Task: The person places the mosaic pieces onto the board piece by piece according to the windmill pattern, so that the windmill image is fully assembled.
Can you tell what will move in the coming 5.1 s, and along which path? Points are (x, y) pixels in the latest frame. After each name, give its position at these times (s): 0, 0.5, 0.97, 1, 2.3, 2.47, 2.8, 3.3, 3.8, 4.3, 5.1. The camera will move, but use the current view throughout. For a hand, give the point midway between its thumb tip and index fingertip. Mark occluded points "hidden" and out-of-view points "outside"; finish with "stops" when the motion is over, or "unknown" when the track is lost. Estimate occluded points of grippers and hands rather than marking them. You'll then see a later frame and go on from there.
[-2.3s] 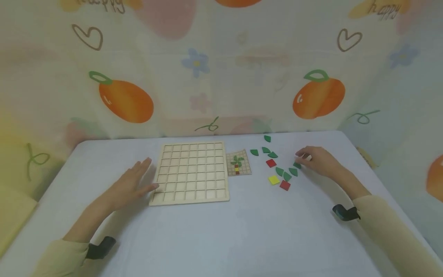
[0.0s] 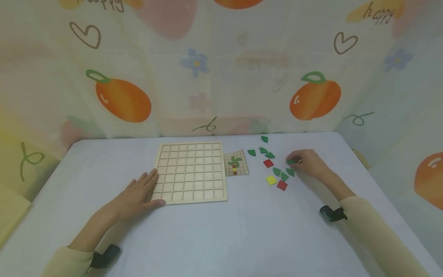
green quarter-circle mosaic piece: (291, 162) (286, 154) (278, 152) (277, 152) (235, 148) (230, 148) (221, 149) (210, 148) (199, 152) (190, 154) (190, 154)
right hand: (283, 162) (280, 155) (272, 151) (271, 151) (229, 148) (225, 148) (216, 149) (205, 147) (194, 150) (185, 153) (184, 152)

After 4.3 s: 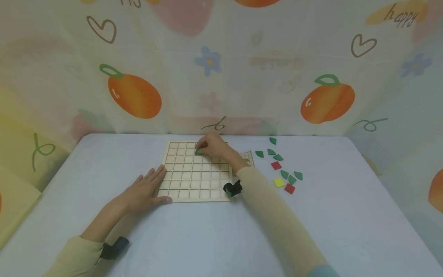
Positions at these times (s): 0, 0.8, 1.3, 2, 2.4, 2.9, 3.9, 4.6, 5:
right hand: (193, 151) (192, 151) (193, 152) (204, 146) (215, 146) (240, 145) (254, 153) (253, 151) (251, 146)

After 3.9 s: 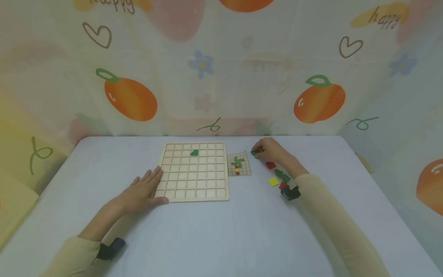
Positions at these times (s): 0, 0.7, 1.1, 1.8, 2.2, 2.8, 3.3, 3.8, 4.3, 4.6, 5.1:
green quarter-circle mosaic piece: (255, 153) (253, 153) (251, 146) (237, 147) (226, 149) (213, 155) (199, 158) (194, 159) stops
right hand: (249, 153) (248, 151) (245, 146) (231, 146) (221, 147) (208, 153) (194, 157) (188, 157) (190, 158) (190, 158) (197, 151)

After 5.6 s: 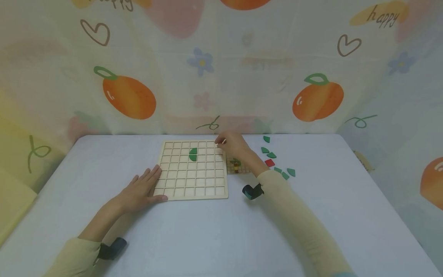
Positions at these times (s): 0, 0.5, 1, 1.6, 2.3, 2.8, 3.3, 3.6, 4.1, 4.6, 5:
green quarter-circle mosaic piece: (264, 150) (264, 150) (264, 150) (264, 150) (263, 148) (261, 150) (255, 146) (250, 146) (236, 147) (222, 150) (214, 154)
right hand: (213, 145) (231, 143) (251, 144) (259, 149) (258, 149) (256, 148) (250, 144) (245, 145) (231, 146) (218, 149) (210, 151)

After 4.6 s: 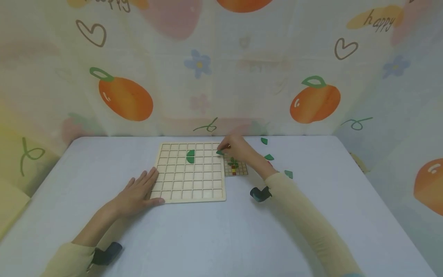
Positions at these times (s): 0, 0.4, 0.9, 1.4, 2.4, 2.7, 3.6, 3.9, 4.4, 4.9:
green quarter-circle mosaic piece: (220, 152) (212, 156) (204, 159) (199, 160) stops
right hand: (216, 151) (208, 153) (199, 156) (194, 157) (196, 157) (200, 156) (233, 148) (244, 148) (261, 152) (264, 157)

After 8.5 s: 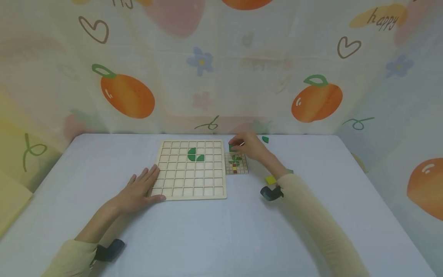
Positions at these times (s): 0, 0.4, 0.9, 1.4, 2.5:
green quarter-circle mosaic piece: (232, 148) (221, 153) (211, 157) stops
right hand: (226, 147) (215, 151) (205, 154) (203, 155) (217, 152)

